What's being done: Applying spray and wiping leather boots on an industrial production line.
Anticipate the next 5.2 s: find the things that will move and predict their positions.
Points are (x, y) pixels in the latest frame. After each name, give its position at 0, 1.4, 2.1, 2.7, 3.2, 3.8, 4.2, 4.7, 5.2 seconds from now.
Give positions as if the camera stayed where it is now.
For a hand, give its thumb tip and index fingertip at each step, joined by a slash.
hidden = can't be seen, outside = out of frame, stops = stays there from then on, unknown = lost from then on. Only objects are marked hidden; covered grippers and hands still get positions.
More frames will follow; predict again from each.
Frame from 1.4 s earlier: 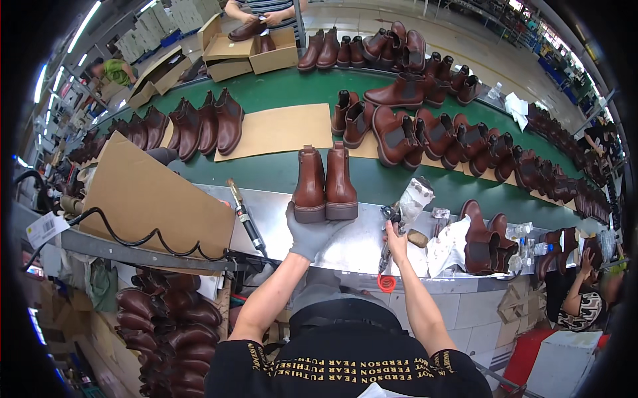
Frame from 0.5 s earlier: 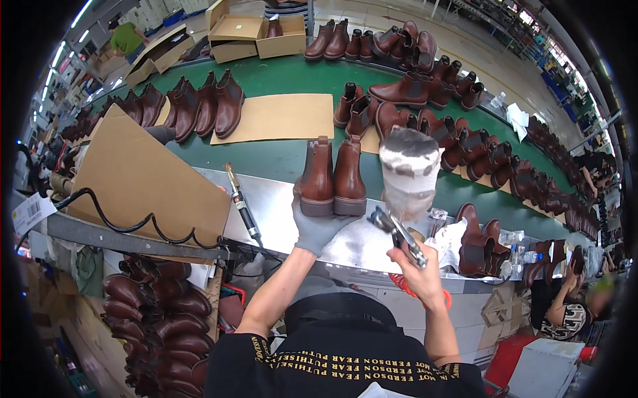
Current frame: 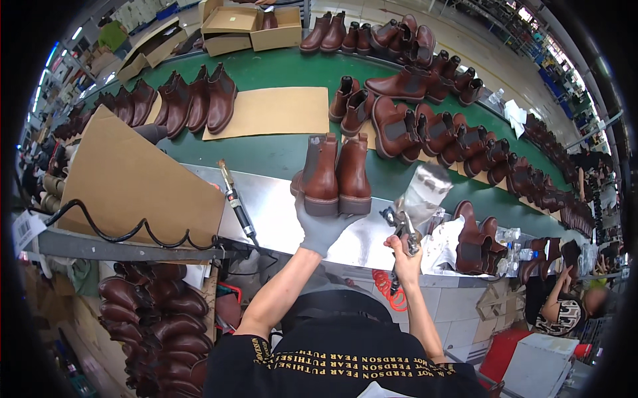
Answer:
pair of brown leather boots: (335, 178) (344, 174) (335, 178) (309, 207) (309, 207) (297, 194) (305, 147) (310, 162) (311, 154)
spray gun with wrapped cup: (413, 211) (427, 216) (403, 180) (396, 209) (393, 201) (393, 201) (393, 201) (400, 217) (399, 195)
left hand: (304, 184)/(333, 166) (314, 180)/(340, 165) (306, 184)/(335, 167) (273, 210)/(300, 205) (278, 193)/(294, 197) (277, 169)/(294, 166) (302, 150)/(306, 133) (297, 160)/(307, 148) (309, 140)/(314, 129)
right hand: (393, 237)/(392, 244) (400, 253)/(408, 267) (374, 226)/(381, 209) (381, 223)/(394, 211) (329, 214)/(320, 205) (311, 187)/(313, 183) (322, 130)/(330, 135) (393, 246)/(405, 239) (375, 218)/(376, 223)

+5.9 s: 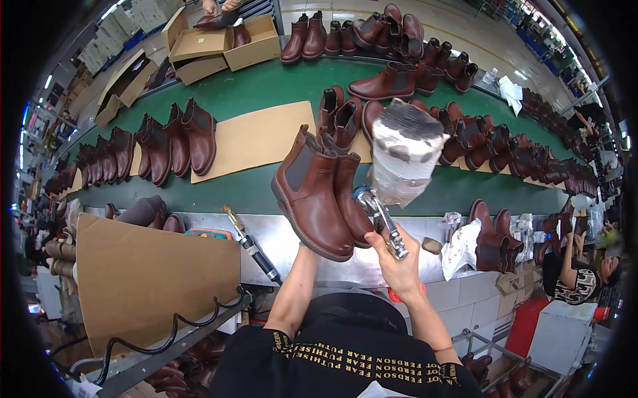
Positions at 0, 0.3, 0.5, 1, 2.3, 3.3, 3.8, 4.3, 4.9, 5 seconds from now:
pair of brown leather boots: (321, 197) (306, 189) (317, 193) (322, 202) (319, 200) (304, 192) (255, 126) (243, 127) stops
spray gun with wrapped cup: (395, 187) (344, 197) (377, 191) (364, 195) (405, 185) (375, 198) (426, 228) (422, 222) stops
left hand: (323, 179)/(331, 165) (319, 165)/(327, 153) (309, 183)/(318, 171) (306, 199)/(317, 188) (309, 202)/(322, 195) (279, 193)/(292, 185) (241, 125)/(251, 123) (206, 103)/(208, 109) (339, 138)/(342, 126) (336, 137)/(338, 126)
right hand: (366, 237)/(374, 222) (340, 251)/(344, 232) (353, 244)/(356, 229) (360, 247)/(367, 225) (380, 231)/(390, 241) (359, 250)/(361, 235) (413, 250)/(415, 253) (359, 207)/(359, 189) (355, 208)/(343, 200) (385, 216)/(372, 206)

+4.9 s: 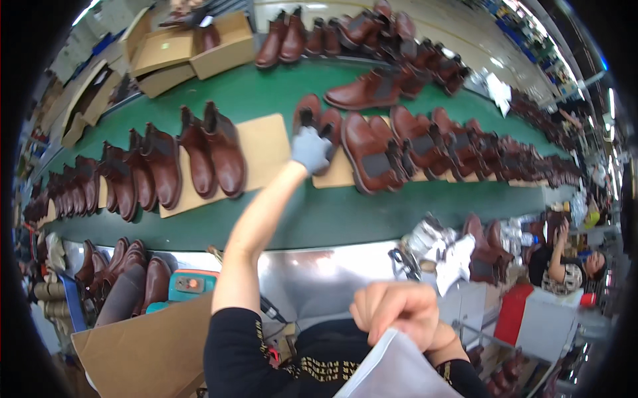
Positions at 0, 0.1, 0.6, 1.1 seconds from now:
pair of brown leather boots: (317, 125) (321, 129) (305, 227) (301, 253)
single brown leather boot: (366, 154) (366, 154) (360, 193) (334, 185)
left hand: (322, 161)/(324, 147) (318, 160)/(320, 146) (326, 235)/(322, 235) (334, 282)/(329, 271)
right hand: (381, 346)/(369, 342) (414, 357)/(403, 355) (382, 263)/(382, 246) (368, 185)/(373, 168)

